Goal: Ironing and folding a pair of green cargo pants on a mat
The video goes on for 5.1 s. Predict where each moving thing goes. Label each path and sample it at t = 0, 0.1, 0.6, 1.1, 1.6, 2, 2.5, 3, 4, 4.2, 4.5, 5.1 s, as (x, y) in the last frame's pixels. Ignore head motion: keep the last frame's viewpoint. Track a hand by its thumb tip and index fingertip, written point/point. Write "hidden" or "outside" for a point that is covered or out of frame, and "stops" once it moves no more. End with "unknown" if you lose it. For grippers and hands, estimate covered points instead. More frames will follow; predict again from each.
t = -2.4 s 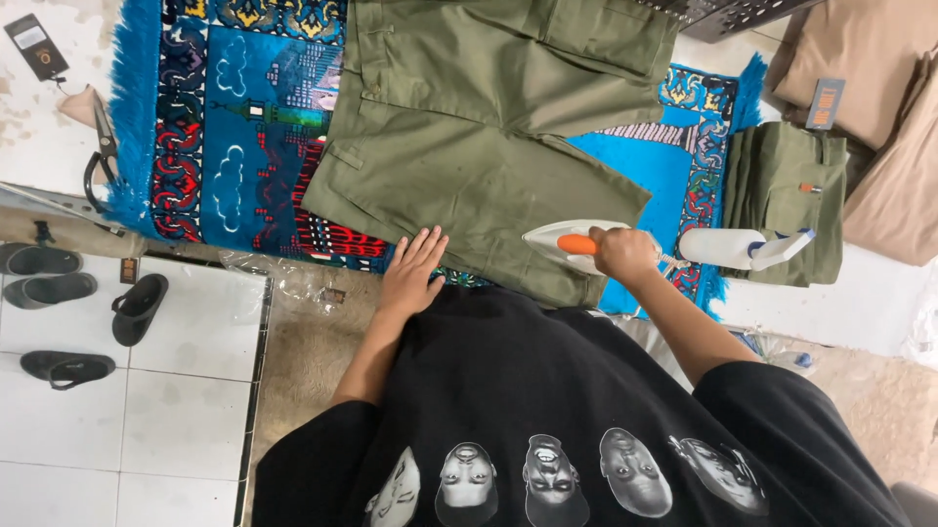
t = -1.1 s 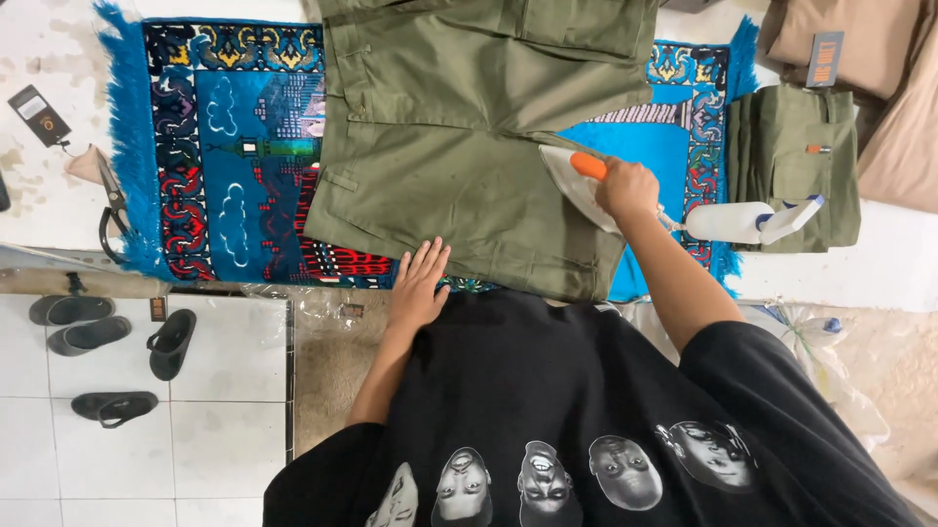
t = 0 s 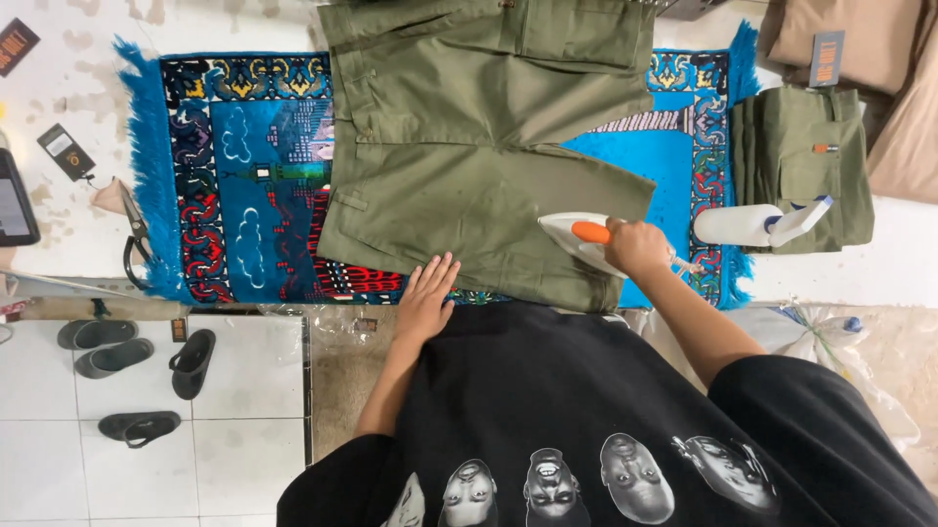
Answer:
green cargo shorts: (484, 146) (485, 147) (486, 147) (486, 147) (484, 146) (475, 147) (494, 146) (474, 140) (474, 148) (476, 149) (456, 152) (475, 152)
white and orange iron: (592, 237) (591, 215) (589, 211) (582, 218) (522, 229) (454, 178) (460, 202) (449, 242) (443, 225) (432, 232) (436, 199) (440, 195)
left hand: (451, 304)/(458, 263) (451, 304)/(457, 262) (454, 305)/(457, 262) (453, 305)/(456, 263) (383, 236)/(367, 205) (381, 241)/(345, 205) (392, 157)/(368, 147) (385, 148)/(347, 119) (349, 239)/(326, 239) (355, 229)/(340, 233) (337, 234)/(313, 237) (432, 270)/(437, 279)
right hand: (609, 245)/(615, 236) (606, 222)/(617, 216) (613, 211)/(613, 209) (598, 227)/(603, 215) (538, 235)/(534, 222) (467, 184)/(472, 171) (481, 202)/(478, 194) (468, 243)/(457, 234) (464, 228)/(462, 220) (446, 248)/(450, 226) (454, 204)/(455, 188) (444, 205)/(447, 179)

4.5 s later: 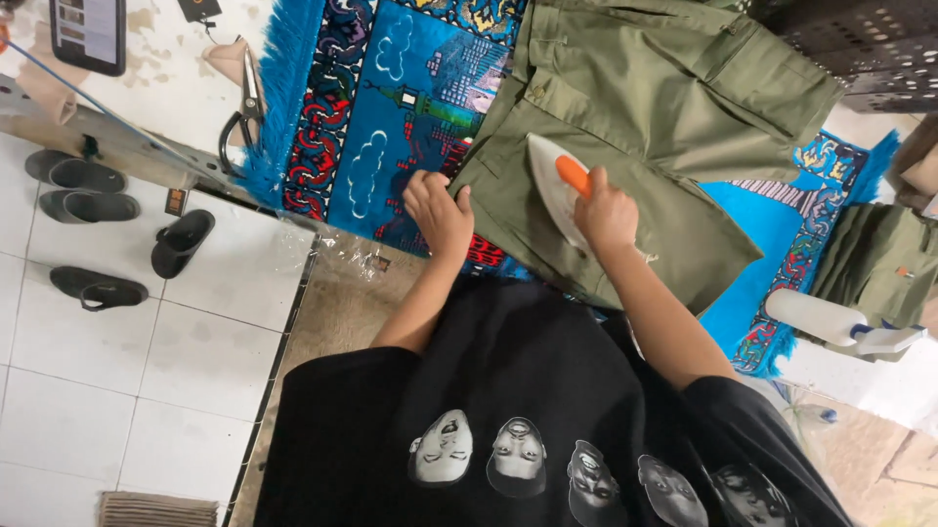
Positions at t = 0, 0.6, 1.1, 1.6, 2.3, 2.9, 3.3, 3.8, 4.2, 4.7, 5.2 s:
white and orange iron: (569, 187) (577, 186) (545, 229) (533, 221) (533, 215) (546, 235) (540, 232) (551, 232) (574, 181) (539, 219) (529, 207)
left hand: (465, 189)/(446, 186) (533, 254)/(530, 263) (523, 259)/(520, 257) (523, 258)/(518, 258) (521, 260)/(518, 263) (521, 261)/(518, 265) (518, 263)/(518, 268) (519, 266)/(518, 270) stops
right hand: (585, 199)/(595, 185) (581, 199)/(589, 172) (553, 240)/(550, 218) (544, 231)/(548, 207) (544, 222)/(544, 204) (558, 247)/(552, 228) (554, 244)/(555, 228) (565, 242)/(567, 222) (587, 190)/(590, 176) (551, 231)/(556, 213) (538, 218)/(549, 200)

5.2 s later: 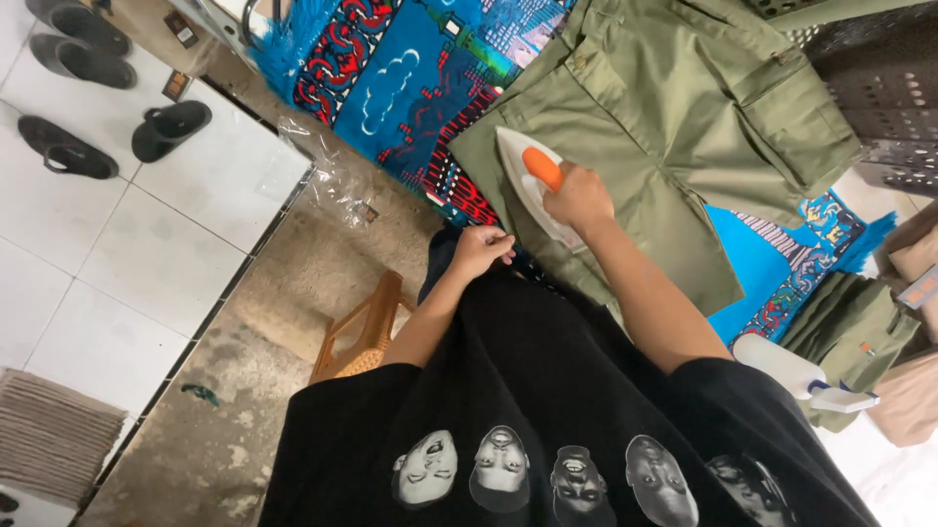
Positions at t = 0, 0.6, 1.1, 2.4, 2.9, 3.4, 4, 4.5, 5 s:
green cargo shorts: (652, 158) (653, 149) (652, 160) (649, 177) (652, 178) (652, 177) (649, 181) (649, 179) (654, 174)
white and orange iron: (539, 180) (583, 174) (625, 192) (659, 262) (652, 263) (630, 280) (656, 255) (667, 247) (674, 247)
left hand: (514, 241)/(513, 247) (513, 240)/(512, 245) (512, 240)/(511, 246) (590, 284)/(585, 241) (587, 282)/(578, 236) stops
right hand: (546, 193)/(560, 180) (590, 187)/(599, 180) (640, 211)/(645, 203) (666, 281)/(666, 267) (663, 281)/(663, 268) (640, 298)/(645, 287) (663, 271)/(670, 264) (672, 262)/(680, 258) (681, 262)/(686, 256)

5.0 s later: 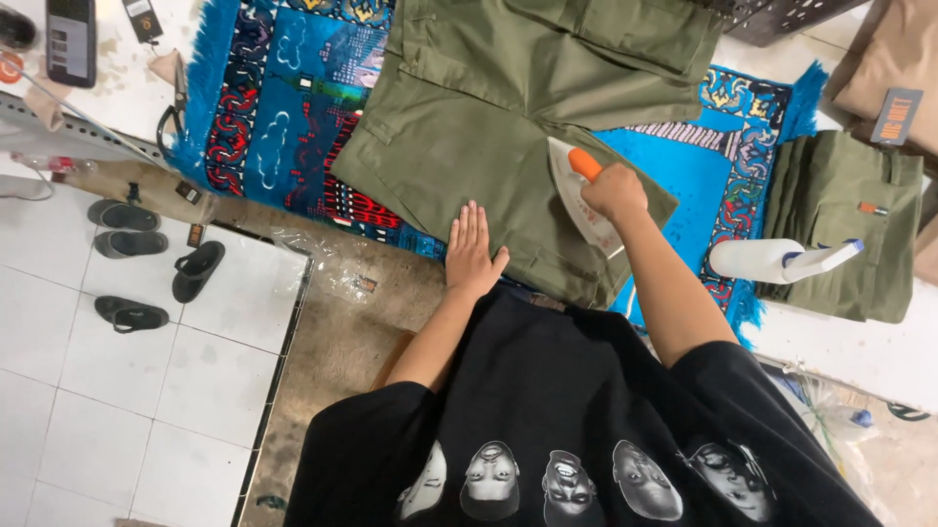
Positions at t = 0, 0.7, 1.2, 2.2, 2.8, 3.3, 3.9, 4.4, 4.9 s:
green cargo shorts: (520, 124) (530, 119) (527, 120) (523, 131) (513, 137) (499, 175) (486, 169) (502, 130) (516, 125)
white and orange iron: (583, 184) (809, 356) (879, 363) (832, 361) stops
left hand: (504, 250)/(481, 209) (435, 203)/(401, 210) (407, 206)/(385, 193) (357, 173)/(363, 175) (346, 203)/(344, 204) (325, 240)/(338, 248) (310, 238)/(308, 206) (324, 173)/(310, 158) (400, 75)/(358, 74)
right hand: (589, 193)/(602, 190) (800, 366)/(809, 374) (880, 362)/(899, 391) (605, 307)/(592, 321) (582, 285)/(583, 315) (584, 346)/(592, 355) (634, 345)/(657, 319) (686, 240)/(696, 232) (648, 135)/(685, 124)

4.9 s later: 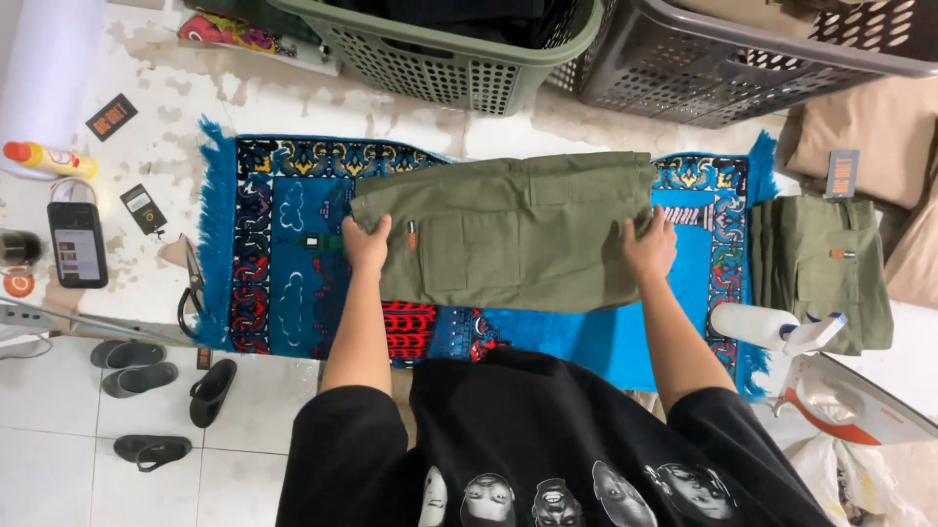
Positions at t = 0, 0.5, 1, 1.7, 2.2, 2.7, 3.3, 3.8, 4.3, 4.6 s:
green cargo shorts: (506, 234) (498, 236) (490, 223) (512, 207) (509, 213) (511, 215) (501, 300) (495, 307) stops
left hand: (390, 212)/(349, 215) (361, 196)/(357, 193) (345, 168)/(344, 171) (477, 204)/(466, 173) (473, 293)/(475, 242) (400, 249)/(347, 228) (369, 331)/(351, 322) (379, 285)/(333, 271) (402, 269)/(391, 247) (435, 252)/(424, 249)
right hand: (626, 221)/(657, 206) (614, 200)/(616, 178) (609, 145)/(616, 144) (543, 209)/(551, 171) (595, 238)/(615, 208) (627, 249)/(665, 241) (629, 338)/(640, 318) (609, 277)/(639, 258) (562, 266)/(569, 229) (560, 252)/(567, 243)

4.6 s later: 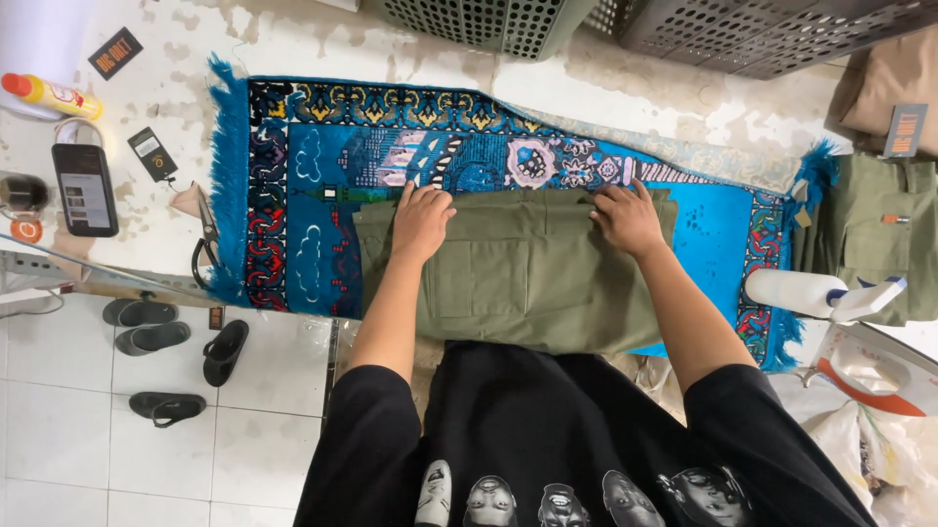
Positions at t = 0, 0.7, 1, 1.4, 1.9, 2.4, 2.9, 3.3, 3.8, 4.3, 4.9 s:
green cargo shorts: (520, 268) (522, 255) (519, 210) (522, 263) (525, 265) (517, 263) (520, 276) (521, 285) (525, 284) (508, 279) (522, 279)
left hand: (458, 209)/(445, 206) (433, 225)/(433, 193) (375, 227)/(419, 185) (414, 311)/(441, 294) (524, 244)/(531, 204) (520, 246)/(511, 205) (505, 235)/(512, 214) (465, 255)/(476, 216) (426, 233)/(424, 210) (585, 287)/(600, 257) (554, 288)/(546, 234)
right hand: (588, 213)/(595, 203) (634, 203)/(635, 185) (709, 228)/(699, 208) (621, 341)/(607, 305) (600, 208)/(612, 185) (625, 183)/(647, 190) (644, 240)/(639, 226) (642, 284)/(610, 268) (624, 297)/(610, 271) (623, 258)/(633, 228) (699, 315)/(725, 311)

